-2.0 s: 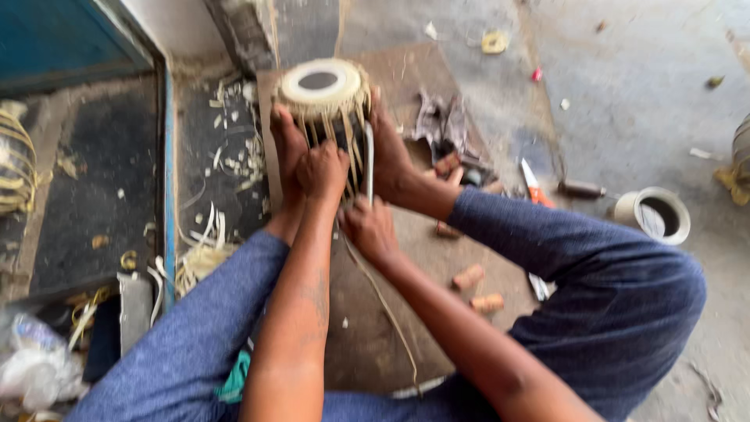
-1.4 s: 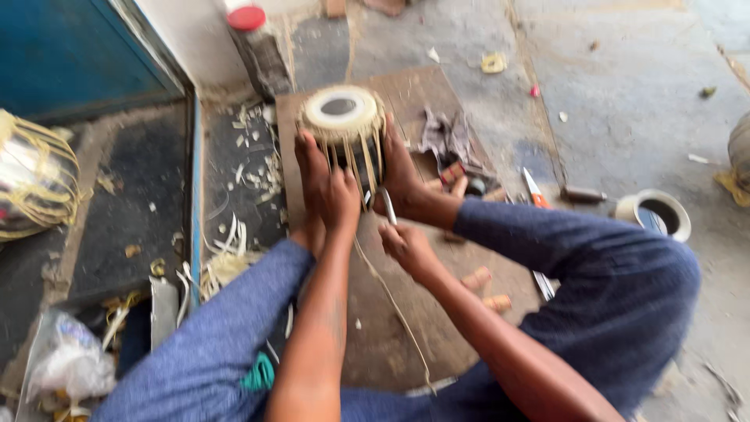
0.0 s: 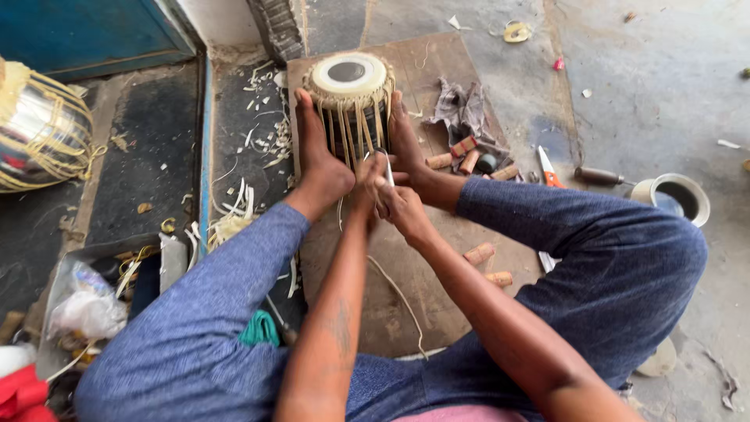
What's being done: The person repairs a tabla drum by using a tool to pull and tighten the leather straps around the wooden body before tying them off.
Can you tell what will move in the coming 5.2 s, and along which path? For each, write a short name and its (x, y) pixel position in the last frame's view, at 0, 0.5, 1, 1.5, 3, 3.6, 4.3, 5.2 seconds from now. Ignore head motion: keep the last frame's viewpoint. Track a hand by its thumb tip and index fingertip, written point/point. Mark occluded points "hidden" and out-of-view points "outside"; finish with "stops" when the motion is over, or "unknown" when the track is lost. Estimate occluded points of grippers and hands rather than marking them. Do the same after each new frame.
small tabla drum with leather straps: (353, 108) (345, 109) (344, 100) (344, 107) (346, 108) (340, 113) (344, 113) (342, 120)
metal hook tool: (388, 171) (383, 171) (378, 170) (377, 177) (373, 175) (374, 170) (387, 185) (376, 168)
left hand: (374, 157)/(311, 108) (343, 141)/(294, 95) (366, 111)/(335, 64) (362, 135)/(337, 108) (353, 105)/(326, 56) (355, 141)/(346, 146) (372, 153)/(366, 159) (359, 136)/(353, 146)
right hand: (381, 175)/(383, 205) (383, 196)/(381, 218) (372, 192)/(381, 222) (362, 200)/(372, 225) (360, 205)/(374, 228) (353, 206)/(367, 216) (380, 199)/(385, 219) (359, 217)/(359, 214)

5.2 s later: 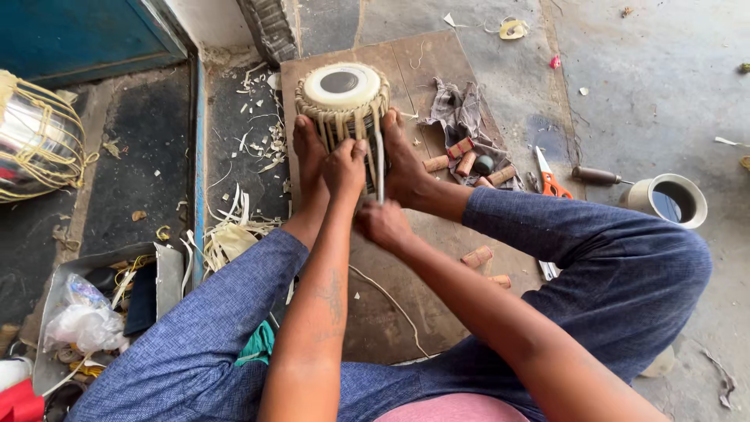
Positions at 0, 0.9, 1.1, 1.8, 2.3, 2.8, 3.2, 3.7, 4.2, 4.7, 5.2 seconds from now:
small tabla drum with leather straps: (345, 120) (343, 111) (340, 108) (332, 104) (334, 108) (339, 108) (329, 93) (341, 116) (350, 113) (345, 112) (354, 106)
metal hook tool: (380, 168) (379, 174) (379, 177) (368, 176) (364, 152) (384, 179) (382, 170) (379, 163) (385, 169) (376, 168) (383, 173)
left hand: (362, 136)/(356, 146) (368, 194)/(380, 197) (352, 150)/(345, 140) (352, 131)/(339, 136) (351, 131)/(341, 136) (350, 136)/(341, 138) (365, 141)/(364, 145) (362, 136)/(363, 150) (361, 148)/(319, 115) (365, 157)/(318, 118) (383, 107)/(362, 64)
right hand: (362, 218)/(362, 215) (369, 197)/(378, 219) (372, 196)/(379, 225) (353, 208)/(367, 226) (347, 203)/(355, 203) (369, 213)/(384, 224) (374, 210)/(387, 230) (356, 209)/(364, 209) (370, 161)/(376, 188) (374, 184)/(373, 208) (370, 195)/(382, 227)

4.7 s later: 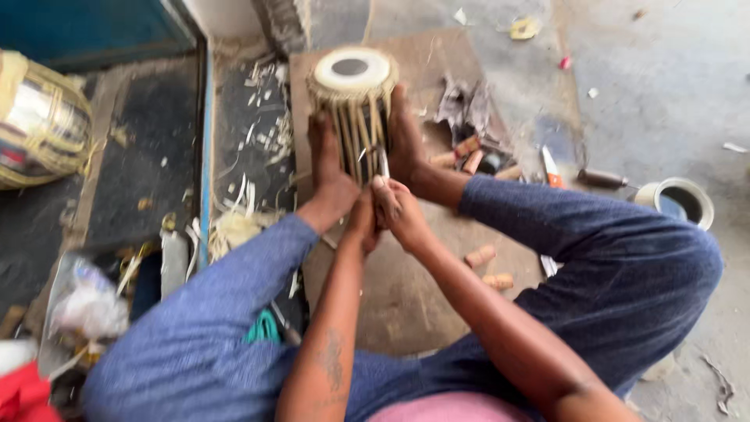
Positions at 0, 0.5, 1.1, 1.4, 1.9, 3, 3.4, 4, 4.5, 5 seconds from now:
small tabla drum with leather straps: (355, 108) (364, 102) (359, 98) (354, 100) (348, 78) (352, 101) (347, 87) (361, 94) (353, 108) (359, 102)
metal hook tool: (383, 165) (390, 170) (386, 170) (385, 153) (389, 166) (386, 173) (381, 161) (403, 166) (394, 181) (394, 141)
left hand: (373, 154)/(328, 112) (393, 104)/(375, 60) (373, 133)/(365, 135) (368, 137)/(358, 138) (381, 130)/(368, 138) (373, 112)/(374, 126) (364, 116)/(368, 125) (372, 117)/(366, 123) (382, 123)/(374, 135) (379, 128)/(371, 140)
right hand: (381, 181)/(378, 205) (375, 192)/(386, 224) (365, 210)/(374, 215) (367, 208)/(375, 207) (374, 210)/(384, 224) (370, 212)/(384, 220) (368, 212)/(383, 218) (385, 207)/(394, 213) (377, 212)/(388, 218) (371, 200)/(370, 196)

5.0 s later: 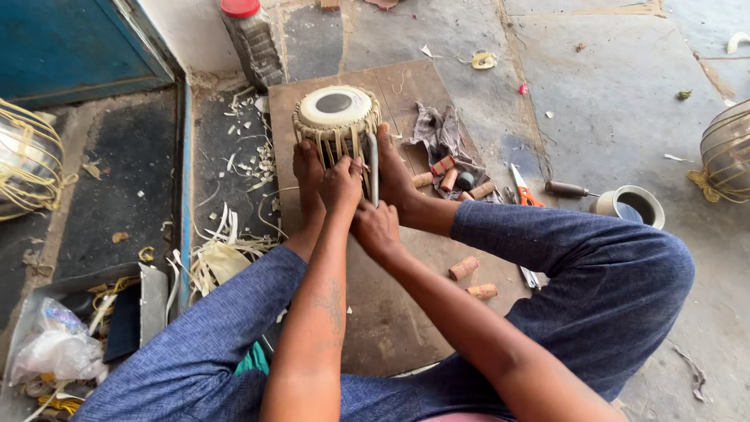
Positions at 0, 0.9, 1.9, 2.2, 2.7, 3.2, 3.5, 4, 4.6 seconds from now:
metal hook tool: (374, 171) (371, 219) (369, 197) (370, 187) (374, 175) (375, 240) (357, 187) (365, 184) (366, 211)
left hand: (359, 160)/(353, 172) (352, 154)/(354, 163) (336, 145)/(343, 158) (335, 143)/(341, 157) (337, 147)/(343, 158) (331, 149)/(336, 157) (329, 149)/(334, 159) (335, 143)/(340, 153) (341, 146)/(346, 154)
right hand: (356, 230)/(354, 226) (357, 262)/(366, 264) (349, 243)/(352, 243) (357, 235)/(364, 234) (354, 221)/(359, 224) (362, 282)/(368, 284) (340, 239)/(344, 242) (349, 226)/(355, 230) (346, 250)/(348, 249)

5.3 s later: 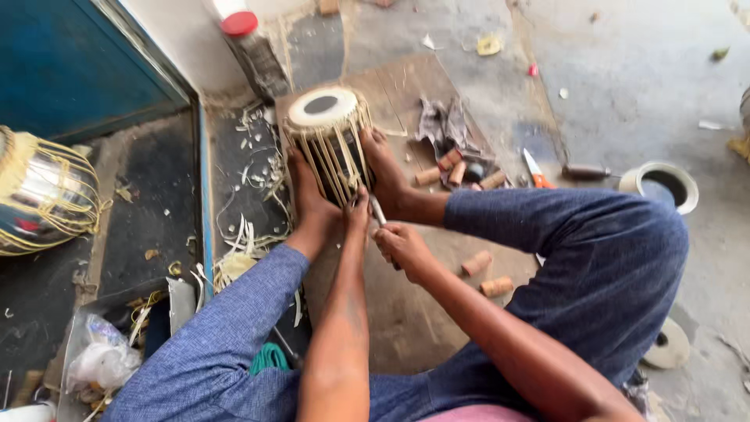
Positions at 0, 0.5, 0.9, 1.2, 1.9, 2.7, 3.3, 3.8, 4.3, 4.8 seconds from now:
small tabla drum with leather straps: (332, 141) (335, 130) (333, 130) (331, 130) (330, 121) (331, 129) (327, 116) (332, 130) (327, 130) (331, 134)
metal hook tool: (379, 213) (377, 203) (374, 205) (369, 173) (384, 192) (372, 195) (365, 133) (387, 201) (377, 209) (371, 200)
left hand: (370, 186)/(370, 188) (337, 133)/(303, 109) (349, 140)/(324, 130) (346, 150)/(342, 159) (340, 151)/(333, 162) (342, 136)/(346, 142) (335, 140)/(345, 148) (332, 147)/(329, 146) (354, 122)/(321, 84) (351, 152)/(352, 168)
right hand: (378, 230)/(384, 243) (372, 238)/(383, 252) (359, 233)/(377, 245) (356, 223)/(365, 225) (375, 243)/(390, 246) (360, 229)/(373, 234) (349, 197)/(359, 200) (376, 225)/(386, 239) (371, 246)/(385, 258) (362, 240)/(373, 242)

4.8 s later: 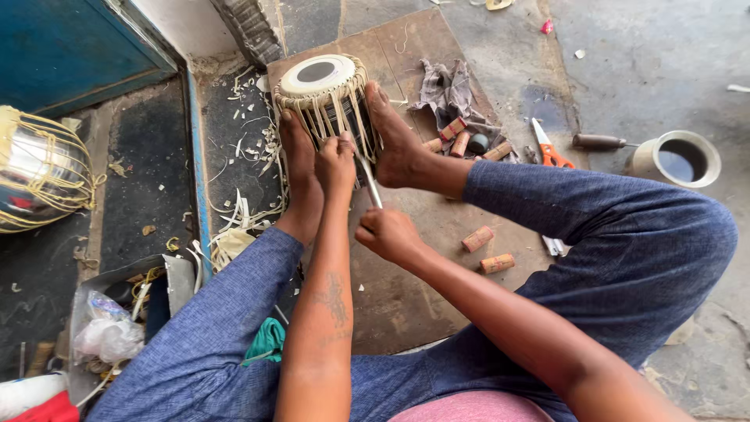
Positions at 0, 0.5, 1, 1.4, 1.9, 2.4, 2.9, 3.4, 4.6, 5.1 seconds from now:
metal hook tool: (370, 184) (376, 187) (364, 188) (367, 174) (378, 190) (381, 191) (382, 194) (378, 200) (372, 188) (377, 191)
left hand: (348, 131)/(350, 147) (327, 130)/(324, 147) (329, 113)/(338, 130) (323, 116)/(341, 128) (332, 132)/(341, 142) (364, 167)/(371, 179) (348, 120)/(305, 79) (364, 144)/(346, 141) (334, 104)/(349, 122) (328, 115)/(340, 133)
right hand: (361, 227)/(372, 229) (369, 228)/(380, 234) (357, 226)/(373, 234) (356, 213)/(371, 214) (374, 227)/(387, 234) (379, 224)/(387, 239) (375, 237)/(389, 253) (365, 247)/(383, 250) (356, 230)/(372, 232) (368, 232)/(380, 233)

